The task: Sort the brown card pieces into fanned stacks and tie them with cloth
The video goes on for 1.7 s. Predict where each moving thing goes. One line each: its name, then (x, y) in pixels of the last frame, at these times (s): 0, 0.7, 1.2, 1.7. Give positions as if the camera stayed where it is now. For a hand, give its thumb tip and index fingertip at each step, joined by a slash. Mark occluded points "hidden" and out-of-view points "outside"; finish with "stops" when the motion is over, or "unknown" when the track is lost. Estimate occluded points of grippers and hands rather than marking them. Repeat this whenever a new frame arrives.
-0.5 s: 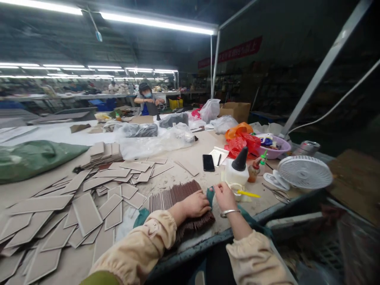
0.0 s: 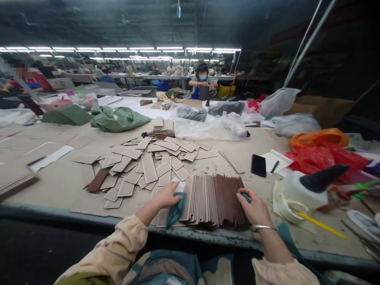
teal cloth strip: (176, 207) (173, 206) (189, 187) (196, 204)
left hand: (184, 197)/(182, 182) (179, 189)/(178, 188) (183, 188)/(183, 191) (186, 193)/(188, 190)
right hand: (241, 194)/(240, 192) (231, 194)/(233, 191) (200, 196)/(203, 189) (156, 224)/(158, 217)

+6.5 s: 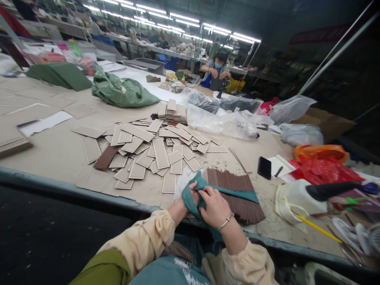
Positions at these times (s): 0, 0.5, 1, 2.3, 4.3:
left hand: (199, 181)/(206, 186) (201, 182)/(208, 186) (205, 190)/(205, 186) (203, 186)/(203, 188) (211, 188)/(214, 188)
right hand: (204, 204)/(199, 195) (211, 202)/(205, 198) (224, 183)/(218, 176) (215, 183)/(212, 181) (210, 165)/(207, 161)

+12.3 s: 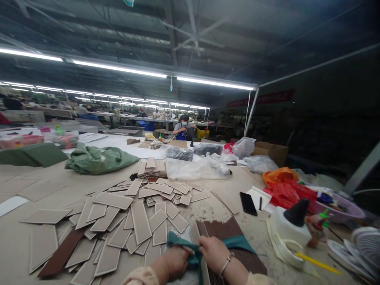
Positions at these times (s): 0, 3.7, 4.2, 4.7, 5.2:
stack of brown card pieces: (227, 249) (228, 256) (225, 259) (222, 263) (225, 267)
teal cloth strip: (195, 252) (197, 252) (195, 255) (194, 259) (192, 262)
left hand: (189, 264)/(192, 263) (189, 253)/(190, 247) unknown
right hand: (204, 247)/(200, 251) (204, 254)/(203, 260) (234, 213)/(244, 198) (229, 226)/(237, 214) (222, 241)/(231, 226)

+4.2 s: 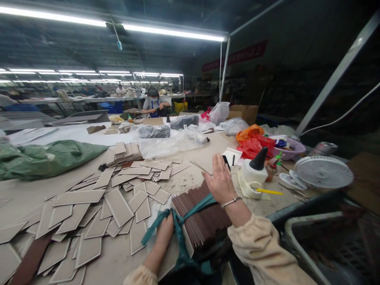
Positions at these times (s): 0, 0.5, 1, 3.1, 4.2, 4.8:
teal cloth strip: (175, 219) (174, 222) (173, 225) (172, 225) (159, 248) (184, 237)
right hand: (202, 176)/(211, 160) (202, 186)/(209, 175) (196, 200)/(204, 186) (181, 220)/(178, 223) unknown

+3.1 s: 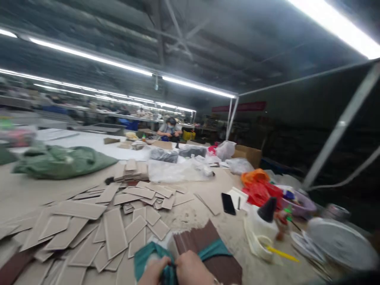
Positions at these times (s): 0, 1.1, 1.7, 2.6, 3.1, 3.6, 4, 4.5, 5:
stack of brown card pieces: (205, 253) hidden (202, 260) (202, 260) (202, 260) (202, 260) (202, 260) (204, 262) (211, 267)
teal cloth strip: (168, 269) outside outside outside (180, 274) outside outside (189, 277) (189, 277)

